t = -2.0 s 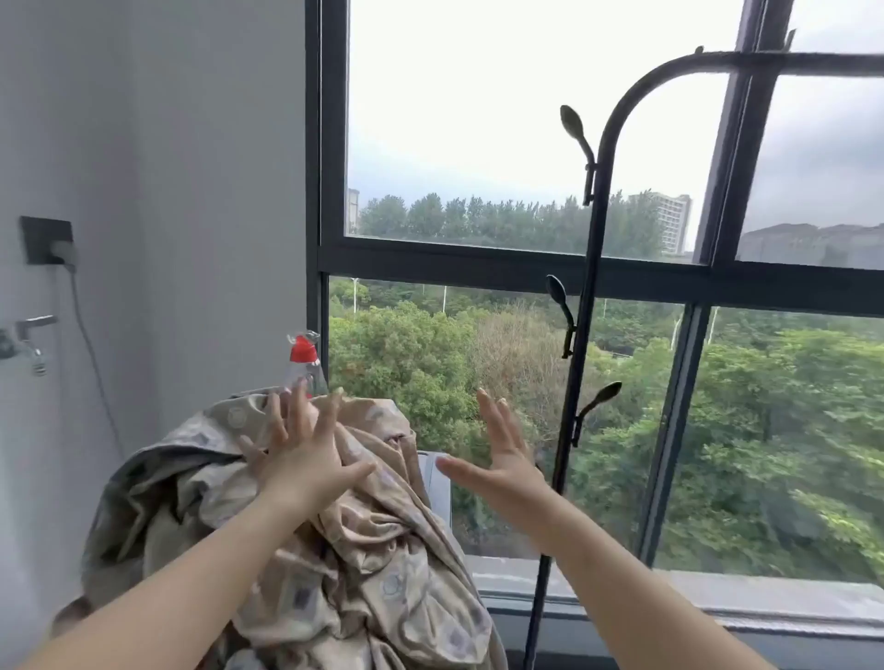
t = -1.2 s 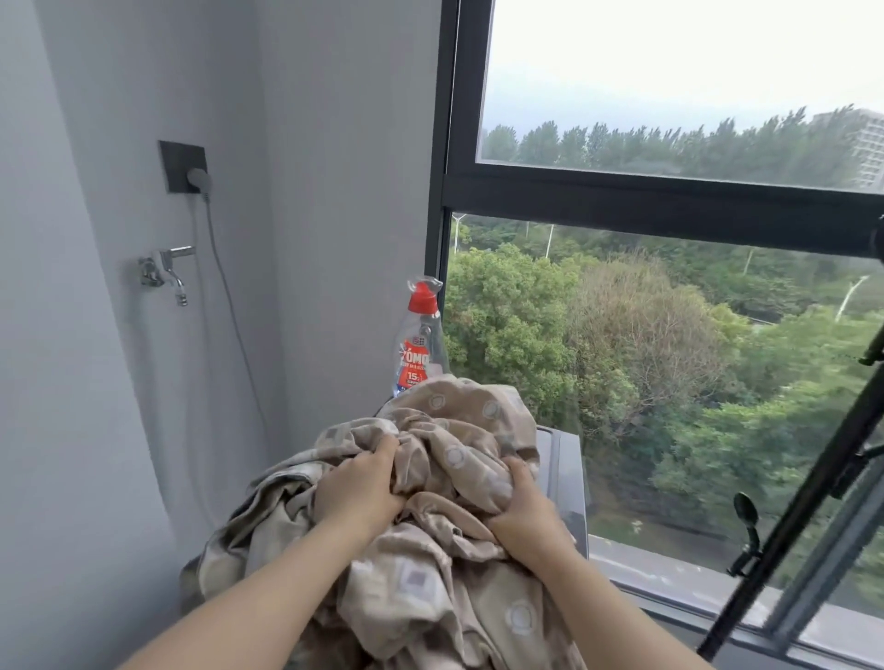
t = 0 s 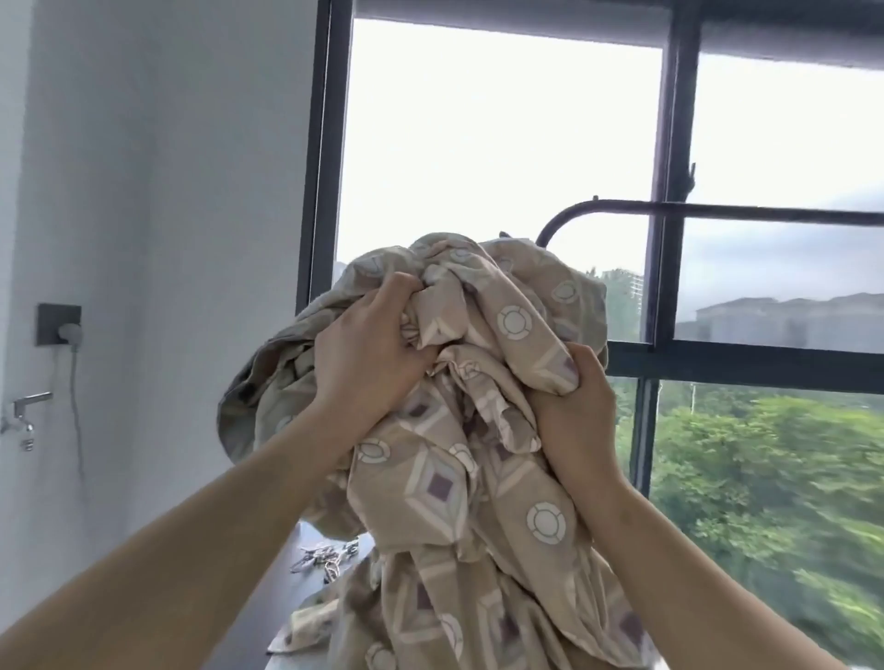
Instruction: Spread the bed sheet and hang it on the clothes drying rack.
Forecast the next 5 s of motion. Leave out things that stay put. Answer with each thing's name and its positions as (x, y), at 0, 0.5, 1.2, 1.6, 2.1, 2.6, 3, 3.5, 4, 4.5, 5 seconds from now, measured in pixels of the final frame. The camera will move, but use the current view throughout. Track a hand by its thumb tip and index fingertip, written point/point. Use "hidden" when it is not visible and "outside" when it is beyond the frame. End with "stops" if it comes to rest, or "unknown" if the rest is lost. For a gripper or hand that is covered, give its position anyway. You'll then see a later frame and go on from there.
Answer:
beige patterned bed sheet: (449, 442) (680, 411) (712, 419) (693, 400) (656, 354) (702, 397) (662, 420) (579, 440) (617, 344) (739, 366) (688, 420)
left hand: (442, 329)/(420, 287) (639, 249)/(613, 207) (607, 299)/(597, 297) (622, 258)/(614, 263) (538, 216)/(536, 219) (589, 237)/(599, 241) (595, 278)/(600, 279) (568, 302)/(564, 306) (573, 186)/(543, 204) (679, 231)/(664, 243) (680, 239)/(694, 277)
right hand: (522, 370)/(534, 359) (751, 299)/(762, 286) (742, 281)/(749, 267) (720, 270)/(739, 262) (737, 278)/(738, 275) (734, 315)/(729, 327) (693, 398)/(688, 407) (651, 341)/(608, 391) (708, 214)/(698, 207) (875, 209)/(868, 216) (780, 297)/(750, 299)

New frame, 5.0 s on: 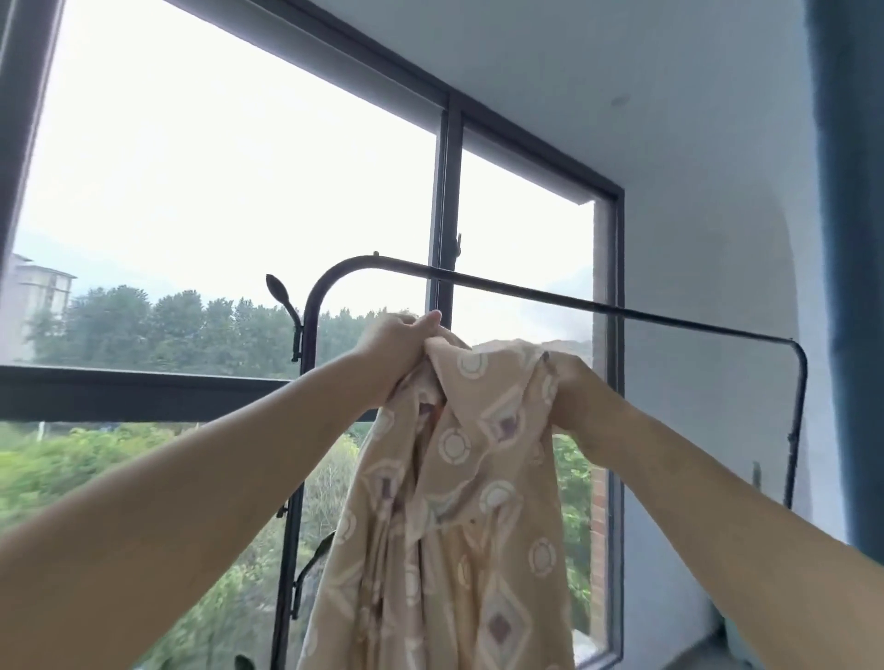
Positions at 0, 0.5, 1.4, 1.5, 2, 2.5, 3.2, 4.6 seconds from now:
beige patterned bed sheet: (449, 511) (422, 515) (442, 537) (439, 530) (443, 546) (480, 578) (495, 497) (535, 564)
left hand: (442, 314)/(454, 351) (350, 320)/(338, 352) (419, 388)/(415, 393) (423, 377)/(418, 384) (437, 373)/(421, 395) (395, 474)/(396, 480) (406, 251)/(401, 289) (402, 416)/(410, 428)
right hand: (517, 374)/(497, 373) (544, 373)/(521, 388) (414, 406)/(435, 377) (434, 431)/(445, 426) (405, 411)/(449, 382) (553, 379)/(522, 389) (594, 321)/(579, 341) (596, 365)/(600, 385)

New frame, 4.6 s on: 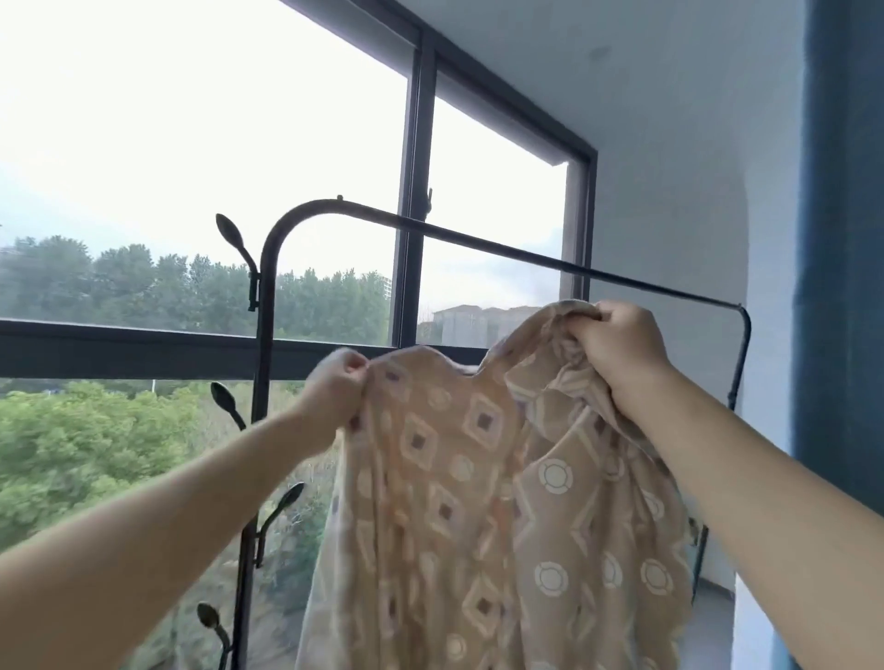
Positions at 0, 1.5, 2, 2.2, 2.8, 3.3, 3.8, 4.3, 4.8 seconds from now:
beige patterned bed sheet: (497, 504) (460, 481) (447, 513) (472, 531) (458, 504) (440, 525) (418, 467) (409, 519) (414, 450)
left hand: (369, 366)/(376, 378) (419, 284)/(406, 311) (451, 358)/(443, 353) (428, 455)/(420, 462) (378, 320)/(334, 333) (416, 429)/(411, 428) (353, 252)/(360, 277) (422, 335)/(407, 339) (340, 223)/(346, 250)
right hand: (565, 316)/(568, 334) (524, 310)/(539, 309) (452, 323)/(456, 326) (495, 292)/(493, 294) (537, 326)/(533, 305) (468, 314)/(460, 326) (528, 293)/(536, 314) (422, 364)/(422, 370) (499, 309)/(495, 326)

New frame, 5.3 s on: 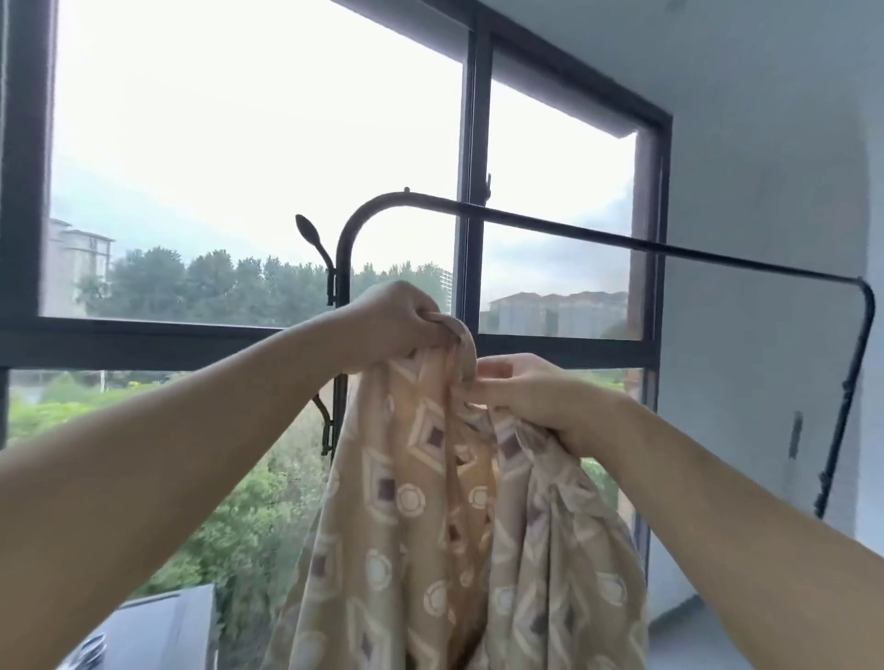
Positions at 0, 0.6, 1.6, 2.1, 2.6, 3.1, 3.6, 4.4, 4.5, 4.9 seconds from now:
beige patterned bed sheet: (456, 518) (475, 477) (462, 475) (428, 428) (404, 337) (435, 357) (475, 387) (475, 411) (471, 420) (432, 442)
left hand: (460, 329)/(444, 346) (391, 255)/(384, 285) (445, 287)/(431, 320) (381, 249)/(365, 261) (333, 151)/(309, 174) (399, 217)/(387, 225) (416, 312)/(411, 312) (434, 260)/(424, 271) (449, 262)/(439, 271) (483, 320)/(467, 314)
right hand: (445, 398)/(442, 391) (561, 282)/(557, 315) (549, 277)/(547, 300) (515, 275)/(512, 290) (550, 150)/(539, 157) (507, 181)/(505, 188) (500, 252)/(504, 253) (529, 255)/(538, 245) (540, 269)/(538, 258) (486, 271)/(481, 262)

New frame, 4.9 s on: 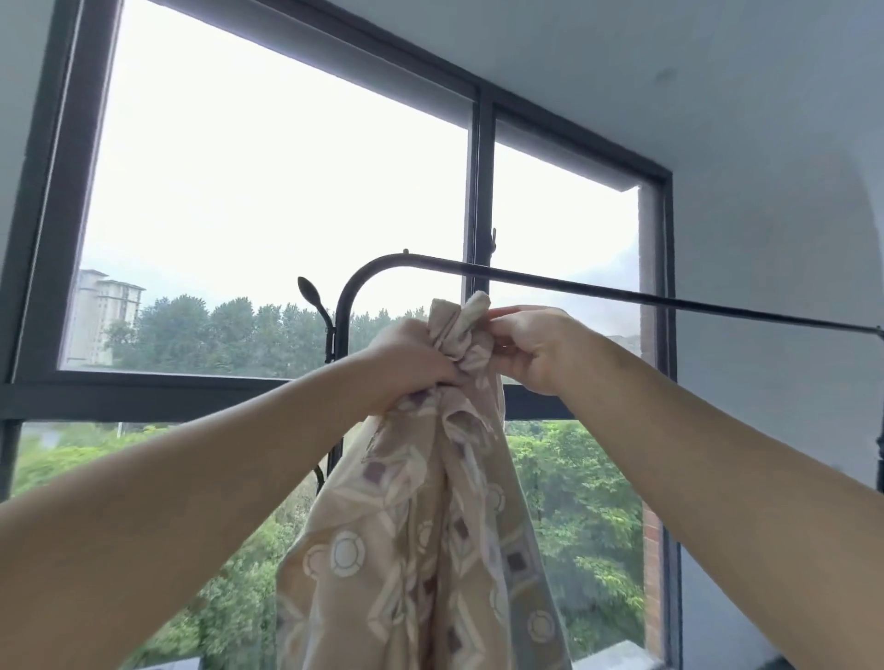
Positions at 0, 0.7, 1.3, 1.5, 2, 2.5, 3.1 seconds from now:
beige patterned bed sheet: (421, 511) (395, 494) (426, 501) (421, 542) (351, 539) (360, 525) (360, 508)
left hand: (475, 382)/(460, 375) (412, 328)/(412, 323) (407, 348)/(407, 338) (417, 399)/(429, 377) (328, 379)/(318, 332) (321, 370)/(307, 317) (299, 367)/(298, 323)
right hand: (478, 332)/(472, 325) (443, 473)/(433, 472) (464, 301)/(459, 326) (419, 340)/(428, 347) (513, 372)/(511, 388) (529, 323)/(512, 327) (552, 315)/(546, 329)

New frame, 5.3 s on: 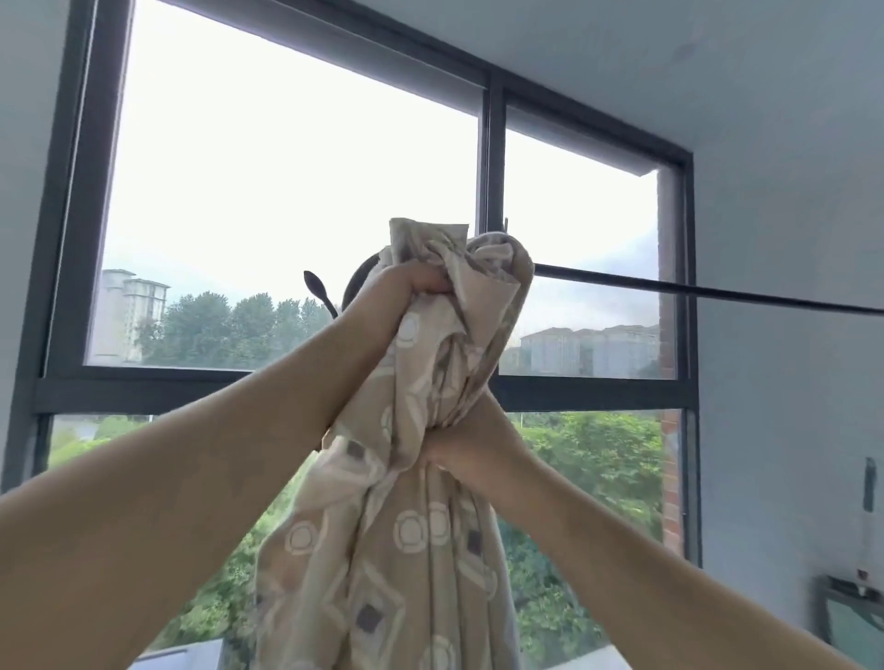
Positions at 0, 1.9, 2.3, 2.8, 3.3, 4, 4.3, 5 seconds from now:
beige patterned bed sheet: (401, 483) (479, 351) (492, 364) (494, 387) (484, 404) (474, 350) (465, 334) (463, 381)
left hand: (435, 286)/(431, 283) (434, 248)/(439, 252) (432, 226)/(426, 236) (494, 356)/(428, 298) (455, 396)/(462, 391) (449, 222)/(447, 219) (440, 210)/(437, 220) (427, 246)/(413, 251)
right hand: (387, 454)/(409, 375) (468, 250)/(473, 262) (506, 254)/(493, 253) (532, 347)/(549, 333) (517, 419)/(517, 426) (516, 244)/(508, 258) (492, 211)/(486, 220) (510, 263)/(511, 260)

